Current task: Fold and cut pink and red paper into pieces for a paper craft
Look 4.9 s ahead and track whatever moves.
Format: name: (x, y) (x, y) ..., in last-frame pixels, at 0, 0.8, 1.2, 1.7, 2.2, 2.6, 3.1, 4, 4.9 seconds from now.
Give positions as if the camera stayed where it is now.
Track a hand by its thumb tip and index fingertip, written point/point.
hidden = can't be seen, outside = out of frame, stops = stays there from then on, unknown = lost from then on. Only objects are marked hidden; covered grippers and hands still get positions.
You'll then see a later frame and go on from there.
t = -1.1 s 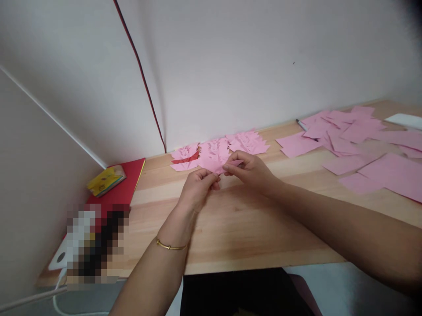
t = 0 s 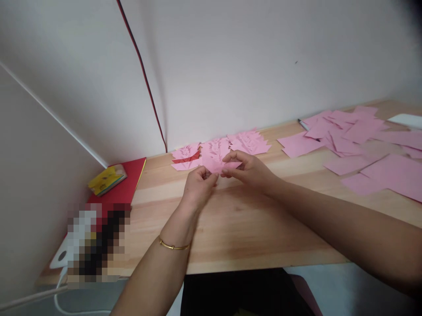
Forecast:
small folded pink paper piece: (220, 167) (219, 169) (224, 170) (221, 169) (223, 166) (223, 167) (227, 176) (224, 179) (224, 181)
left hand: (219, 173)/(215, 179) (224, 176)/(214, 183) (228, 177)/(222, 183) (223, 174)/(218, 180) (220, 170)/(219, 175) (222, 171)/(220, 175) (224, 172)/(225, 177) (220, 171)/(218, 176) (223, 175)/(222, 179)
right hand: (223, 171)/(224, 164) (226, 176)/(228, 178) (225, 175)/(228, 180) (224, 178)/(229, 182) (223, 176)/(229, 181) (223, 181)/(232, 184) (224, 173)/(221, 173) (227, 176)/(222, 174) (224, 178)/(229, 182)

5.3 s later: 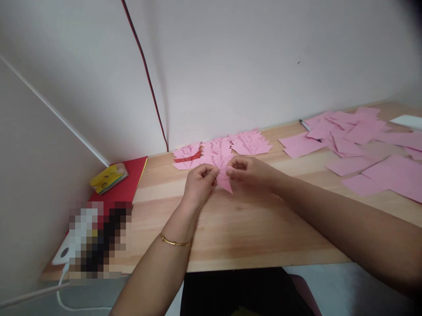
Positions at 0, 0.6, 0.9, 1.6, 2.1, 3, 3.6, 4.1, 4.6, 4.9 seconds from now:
small folded pink paper piece: (223, 176) (225, 170) (226, 168) (226, 172) (226, 170) (223, 171) (224, 168) (224, 170) (225, 171) (223, 166)
left hand: (220, 170)/(219, 174) (230, 178)/(225, 182) (230, 175)/(221, 181) (228, 177)/(221, 179) (230, 179)/(221, 181) (226, 177)/(220, 182) (224, 175)/(216, 180) (225, 177)/(218, 183) (221, 175)/(222, 177) (217, 172)/(212, 165)
right hand: (226, 174)/(231, 174) (228, 176)/(233, 173) (226, 174)/(231, 178) (226, 178)/(234, 182) (227, 175)/(234, 181) (227, 170)/(232, 184) (224, 177)/(223, 182) (224, 177)/(226, 180) (225, 177)/(224, 177) (230, 170)/(226, 154)

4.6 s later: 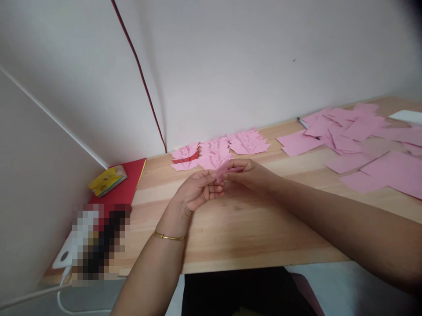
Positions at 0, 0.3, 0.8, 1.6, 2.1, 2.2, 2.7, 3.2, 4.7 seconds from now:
small folded pink paper piece: (223, 171) (221, 166) (218, 166) (218, 166) (215, 167) (214, 167) (217, 167) (221, 164) (221, 166)
left hand: (219, 175)/(220, 177) (215, 172)/(210, 165) (223, 175)/(219, 176) (219, 174)/(215, 177) (219, 175)/(210, 180) (220, 177)/(213, 181) (221, 175)/(213, 176) (221, 173)/(218, 174) (223, 174)/(214, 182)
right hand: (223, 177)/(222, 178) (228, 170)/(224, 154) (223, 172)/(224, 176) (226, 164)/(230, 174) (225, 179)/(221, 167) (225, 178)/(220, 174) (225, 177)/(223, 178) (224, 171)/(225, 171) (223, 174)/(227, 168)

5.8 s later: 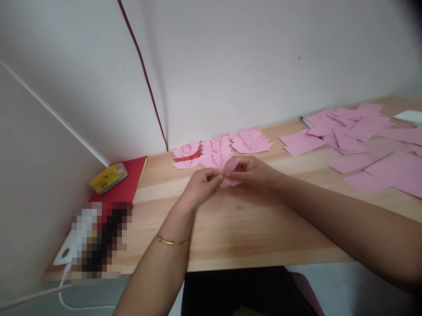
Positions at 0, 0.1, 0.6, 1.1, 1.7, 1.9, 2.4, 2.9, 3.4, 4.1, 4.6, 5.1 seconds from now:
left hand: (225, 178)/(223, 182) (224, 176)/(223, 178) (221, 175)/(216, 179) (222, 172)/(218, 178) (227, 175)/(223, 180) (226, 175)/(220, 182) (224, 175)/(217, 184) (225, 176)/(220, 183) (225, 180)/(223, 184) (227, 176)/(222, 182) (225, 172)/(219, 180) (220, 170)/(219, 174)
right hand: (227, 176)/(226, 174) (228, 172)/(226, 170) (227, 175)/(225, 174) (228, 174)/(223, 167) (228, 176)/(238, 182) (226, 177)/(237, 183) (225, 175)/(235, 183) (227, 175)/(232, 181) (224, 179)/(228, 182) (226, 178)/(229, 183) (225, 175)/(233, 180) (225, 170)/(235, 180)

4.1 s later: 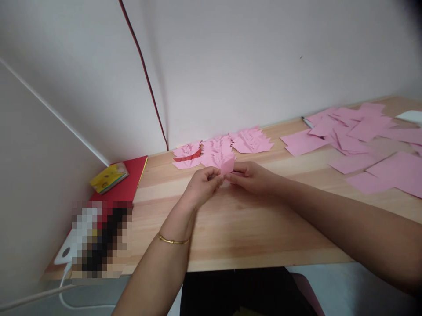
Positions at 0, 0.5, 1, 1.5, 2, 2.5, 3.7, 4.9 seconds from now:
left hand: (228, 176)/(222, 181) (226, 172)/(219, 180) (220, 170)/(219, 174) (220, 169)/(219, 173) (226, 171)/(222, 173) (226, 172)/(224, 173) (222, 169)/(215, 177) (222, 172)/(215, 174)
right hand: (227, 178)/(230, 182) (225, 175)/(234, 180) (226, 170)/(235, 180) (232, 157)/(233, 173) (227, 168)/(232, 172) (227, 169)/(230, 180) (231, 162)/(231, 155) (230, 174)/(223, 169)

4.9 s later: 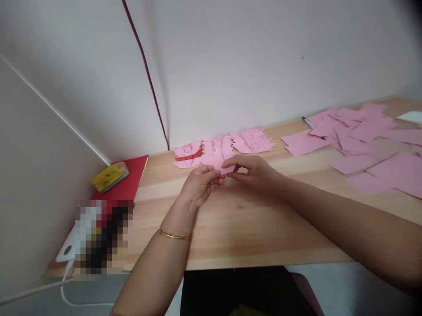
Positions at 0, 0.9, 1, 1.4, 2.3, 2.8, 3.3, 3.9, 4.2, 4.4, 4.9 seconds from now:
small folded pink paper piece: (222, 168) (222, 163) (222, 163) (221, 163) (226, 165) (227, 167) (231, 172) (231, 173) (230, 172) (227, 167) (229, 164)
left hand: (223, 172)/(216, 174) (229, 175)/(221, 179) (229, 175)/(221, 179) (226, 173)/(219, 177) (229, 173)/(224, 177) (228, 175)/(226, 178) (226, 175)/(224, 177) (227, 175)/(226, 179) (228, 175)/(227, 178) (224, 169)/(222, 175) (227, 170)/(227, 175)
right hand: (230, 173)/(223, 169) (229, 171)/(230, 170) (228, 170)/(231, 167) (229, 164)/(231, 161) (226, 171)/(228, 173) (228, 176)/(223, 170) (229, 174)/(228, 172) (229, 177)/(227, 171) (228, 174)/(228, 175) (229, 170)/(225, 168) (227, 167)/(229, 173)

